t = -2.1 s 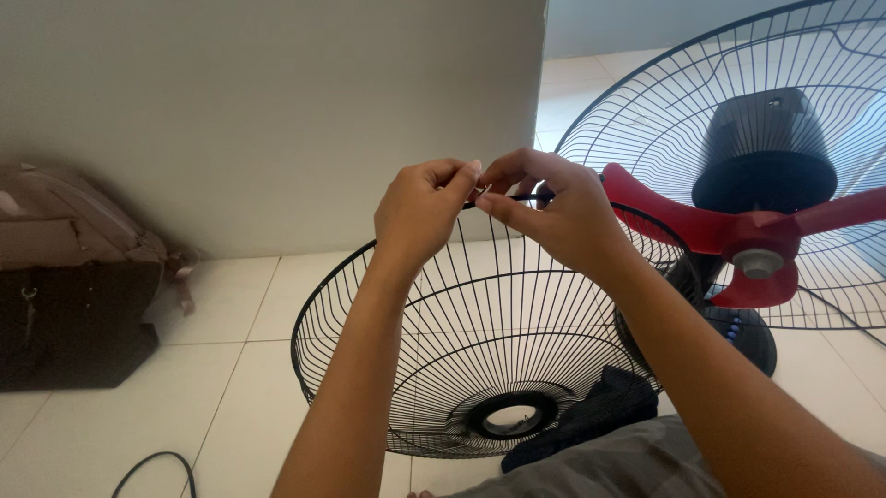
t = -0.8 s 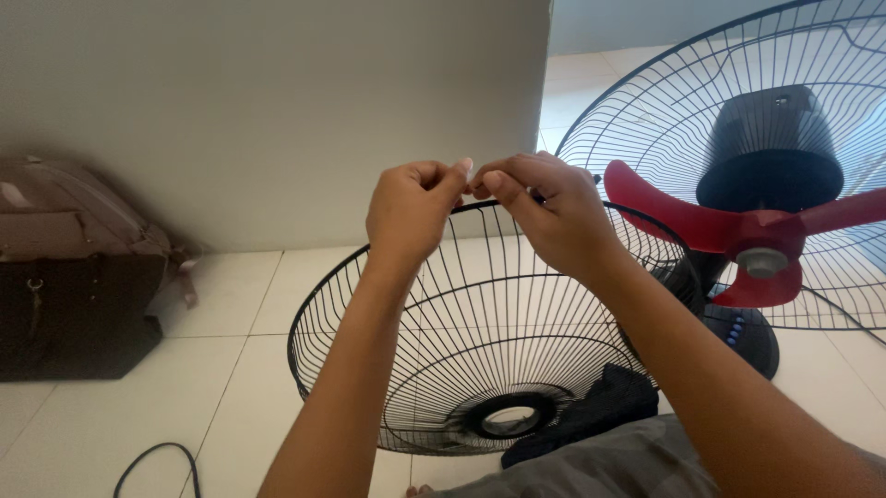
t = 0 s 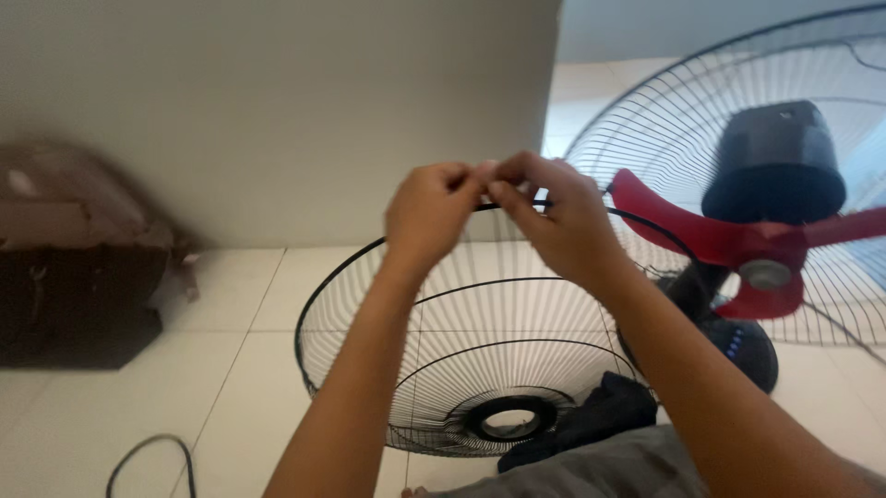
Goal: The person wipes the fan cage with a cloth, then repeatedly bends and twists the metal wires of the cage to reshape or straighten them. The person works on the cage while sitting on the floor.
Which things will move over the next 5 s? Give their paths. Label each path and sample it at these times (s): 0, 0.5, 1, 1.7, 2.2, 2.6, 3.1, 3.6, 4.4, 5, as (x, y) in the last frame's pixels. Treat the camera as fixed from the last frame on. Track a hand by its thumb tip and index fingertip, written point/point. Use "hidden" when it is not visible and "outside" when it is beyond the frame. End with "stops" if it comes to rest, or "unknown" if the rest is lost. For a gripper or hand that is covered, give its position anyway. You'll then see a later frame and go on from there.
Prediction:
detached black wire fan cage: (498, 335) (502, 329) (495, 330) (458, 347) (480, 348) (488, 343) (486, 343) (483, 344) (473, 348) (475, 343)
short thin black wire tie: hidden (543, 156) (542, 157) hidden hidden hidden (574, 195) (568, 196) hidden hidden
left hand: (492, 164)/(488, 192) (482, 185)/(472, 180) (342, 266)/(352, 271) (410, 217)/(408, 222) (474, 214)/(463, 222) (505, 200)/(497, 208) stops
right hand: (499, 185)/(500, 180) (543, 173)/(543, 172) (543, 175)/(546, 177) (636, 223)/(620, 230) (662, 217)/(654, 214) (579, 192)/(579, 187) (558, 212)/(561, 205) (556, 211)/(558, 204) (532, 211)/(541, 206) (531, 205)/(540, 201)

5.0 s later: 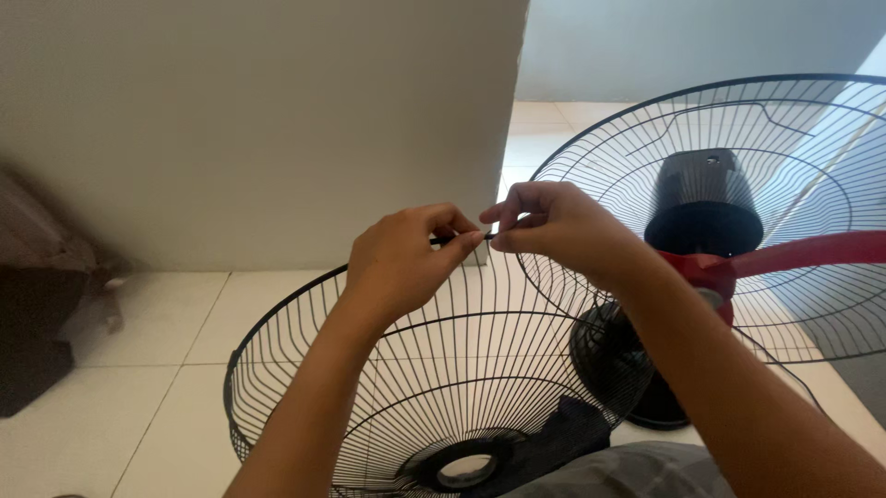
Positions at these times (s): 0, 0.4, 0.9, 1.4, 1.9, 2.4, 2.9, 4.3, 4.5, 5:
detached black wire fan cage: (443, 373) (444, 373) (446, 373) (446, 373) (445, 376) (451, 377) (449, 381) (457, 379) (455, 380) (464, 375)
left hand: (478, 235)/(467, 244) (478, 236)/(467, 244) (478, 236)/(469, 245) (478, 239)/(470, 247) (479, 238)/(470, 247) (489, 241)/(481, 248) (495, 245)/(483, 252) (494, 251)/(482, 260) (497, 251)/(485, 260) (504, 251)/(489, 260)
right hand: (497, 241)/(505, 237) (498, 242)/(509, 239) (520, 241)/(509, 236) (518, 243)/(516, 239) (510, 246)/(487, 219) (518, 256)/(489, 231) (531, 259)/(505, 250) (524, 266)/(535, 253) (530, 269)/(529, 252) (530, 267)/(559, 260)

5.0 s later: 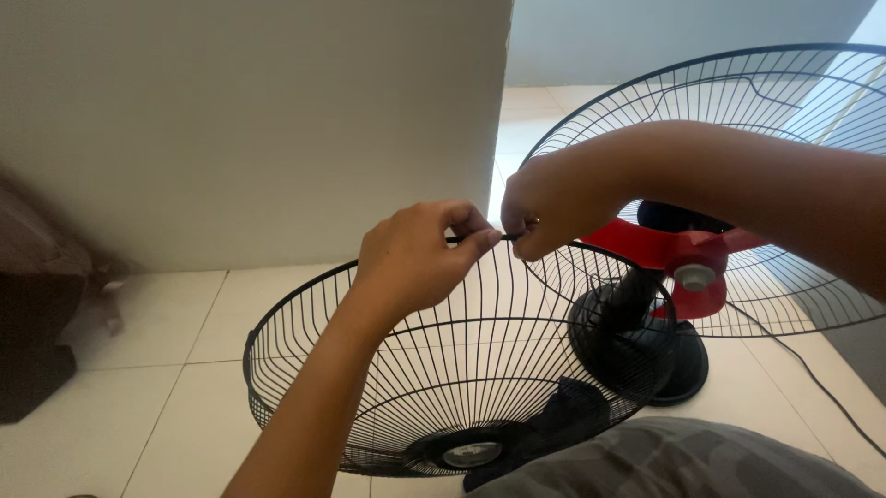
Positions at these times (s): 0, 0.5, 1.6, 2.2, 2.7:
short thin black wire tie: hidden hidden (507, 224) (481, 226) (471, 223)
left hand: (496, 236)/(482, 246) (489, 227)/(478, 238) (476, 232)/(465, 244) (457, 236)/(446, 247) (450, 232)/(438, 242)
right hand: (522, 251)/(551, 243) (516, 240)/(522, 236) (526, 210)/(511, 205) (504, 223)/(503, 219) (489, 219)/(499, 227)

